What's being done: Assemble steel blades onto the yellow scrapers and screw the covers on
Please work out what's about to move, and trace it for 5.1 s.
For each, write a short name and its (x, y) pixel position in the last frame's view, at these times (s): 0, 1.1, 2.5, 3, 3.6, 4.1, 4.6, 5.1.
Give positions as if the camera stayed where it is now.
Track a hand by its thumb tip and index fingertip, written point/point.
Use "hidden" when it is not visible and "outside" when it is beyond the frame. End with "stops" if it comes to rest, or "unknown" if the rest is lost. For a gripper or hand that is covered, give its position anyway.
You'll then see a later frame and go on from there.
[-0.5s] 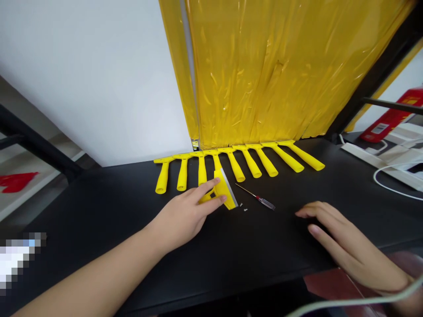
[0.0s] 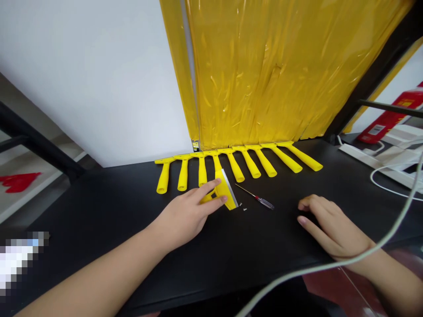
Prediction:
yellow scraper with steel blade: (211, 195) (195, 203) (197, 205) (191, 199) (192, 202) stops
small screwdriver with clear red handle: (256, 197) (256, 197) (256, 197) (252, 192) (239, 190) (237, 179) (237, 173) (238, 173)
small silver screw: (241, 204) hidden (222, 179) (211, 172) hidden hidden hidden hidden
left hand: (207, 206)/(224, 200) (206, 191)/(202, 181) (207, 190)/(203, 180) (202, 185)/(195, 176) (203, 187)/(196, 178) (205, 190)/(197, 182) stops
right hand: (298, 216)/(298, 213) (239, 197)/(237, 201) (232, 188)/(240, 180) (255, 198)/(261, 200) (241, 196)/(244, 197) (240, 180)/(242, 188) (238, 171)/(243, 182) (239, 171)/(241, 179)

